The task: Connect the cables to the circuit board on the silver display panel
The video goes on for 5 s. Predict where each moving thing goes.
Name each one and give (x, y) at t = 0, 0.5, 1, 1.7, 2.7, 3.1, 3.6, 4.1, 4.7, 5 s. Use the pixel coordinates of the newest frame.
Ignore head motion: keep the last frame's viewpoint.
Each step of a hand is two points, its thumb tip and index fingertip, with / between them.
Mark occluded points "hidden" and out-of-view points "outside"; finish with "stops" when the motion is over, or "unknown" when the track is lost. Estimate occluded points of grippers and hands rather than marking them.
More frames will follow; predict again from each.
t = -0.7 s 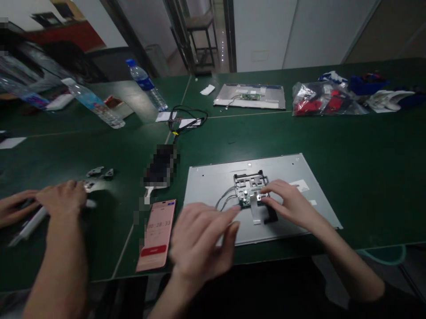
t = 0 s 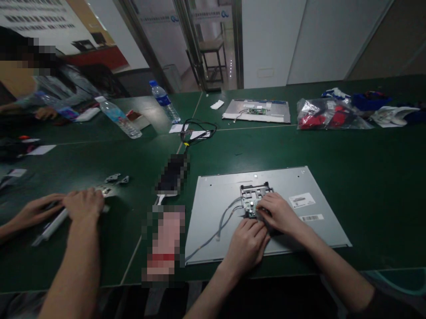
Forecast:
left hand: (268, 237)/(270, 234) (268, 238)/(269, 236) (267, 237)/(268, 235) (267, 238)/(270, 236) (265, 235)/(268, 234) (262, 234)/(265, 231) (260, 230)/(263, 213) stops
right hand: (260, 210)/(258, 213) (258, 210)/(256, 213) (258, 208)/(257, 211) (259, 208)/(254, 210) (260, 213)/(256, 212) (262, 218)/(255, 212) (262, 219)/(255, 208) (264, 218)/(257, 206) stops

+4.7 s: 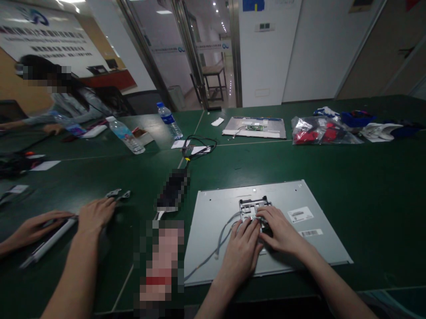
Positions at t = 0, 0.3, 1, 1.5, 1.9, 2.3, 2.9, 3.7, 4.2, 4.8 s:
flat white ribbon cable: (258, 222) (258, 222) (258, 221) (258, 221) (258, 221) (258, 220) (258, 220) (261, 236) stops
left hand: (261, 244)/(264, 226) (259, 244)/(263, 224) (261, 244)/(263, 224) (261, 244)/(263, 224) (260, 244)/(263, 224) (260, 244)/(263, 223) (260, 244)/(263, 223) (255, 245)/(263, 227) (234, 248)/(237, 237) (240, 243)/(244, 230)
right hand: (263, 233)/(256, 218) (263, 232)/(256, 217) (263, 232)/(255, 216) (263, 233)/(255, 217) (263, 234)/(254, 216) (263, 234)/(254, 216) (263, 234)/(254, 216) (272, 232)/(267, 216) (285, 237)/(281, 226) (285, 235)/(281, 225)

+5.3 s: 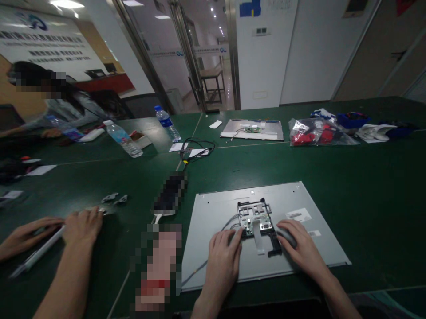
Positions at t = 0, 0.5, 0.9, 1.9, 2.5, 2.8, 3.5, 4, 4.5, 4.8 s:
left hand: (237, 246)/(243, 230) (236, 245)/(244, 229) (236, 244)/(244, 228) (235, 244)/(243, 231) (264, 257)/(270, 246) (263, 257)/(269, 244) (262, 262)/(267, 258) (263, 260)/(268, 254) stops
right hand: (281, 238)/(277, 228) (281, 238)/(277, 229) (282, 238)/(277, 229) (282, 236)/(277, 229) (280, 236)/(276, 229) (280, 236)/(275, 230) (257, 242)/(251, 235) (258, 238)/(250, 227) (259, 237)/(250, 226) (261, 237)/(253, 224)

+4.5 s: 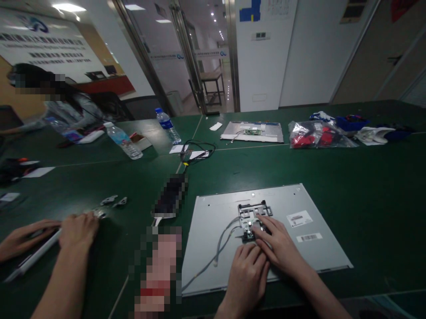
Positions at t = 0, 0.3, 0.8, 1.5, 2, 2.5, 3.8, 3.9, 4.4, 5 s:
left hand: (267, 263)/(272, 258) (267, 264)/(272, 255) (268, 264)/(274, 257) (270, 265)/(274, 263) (270, 266)/(274, 261) (269, 268)/(275, 263) (264, 260)/(269, 254) (261, 252)/(266, 244) (257, 244)/(260, 232) (257, 244)/(259, 231)
right hand: (262, 240)/(252, 229) (264, 239)/(255, 226) (264, 240)/(255, 226) (264, 241)/(255, 226) (264, 241)/(255, 227) (263, 241)/(255, 230) (273, 243)/(265, 227) (277, 244)/(270, 228) (281, 244)/(275, 227) (281, 245)/(276, 229)

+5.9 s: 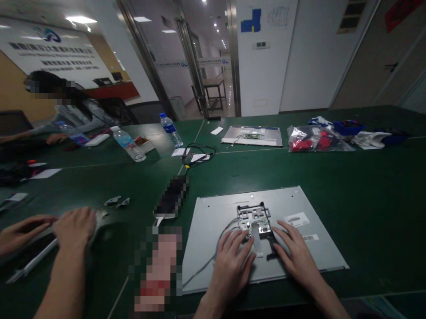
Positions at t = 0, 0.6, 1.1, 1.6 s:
left hand: (251, 253)/(256, 240) (251, 278)/(258, 260) (242, 290)/(245, 262) (232, 290)/(239, 279)
right hand: (277, 245)/(272, 229) (276, 248)/(271, 232) (285, 260)/(283, 235) (292, 271)/(289, 245)

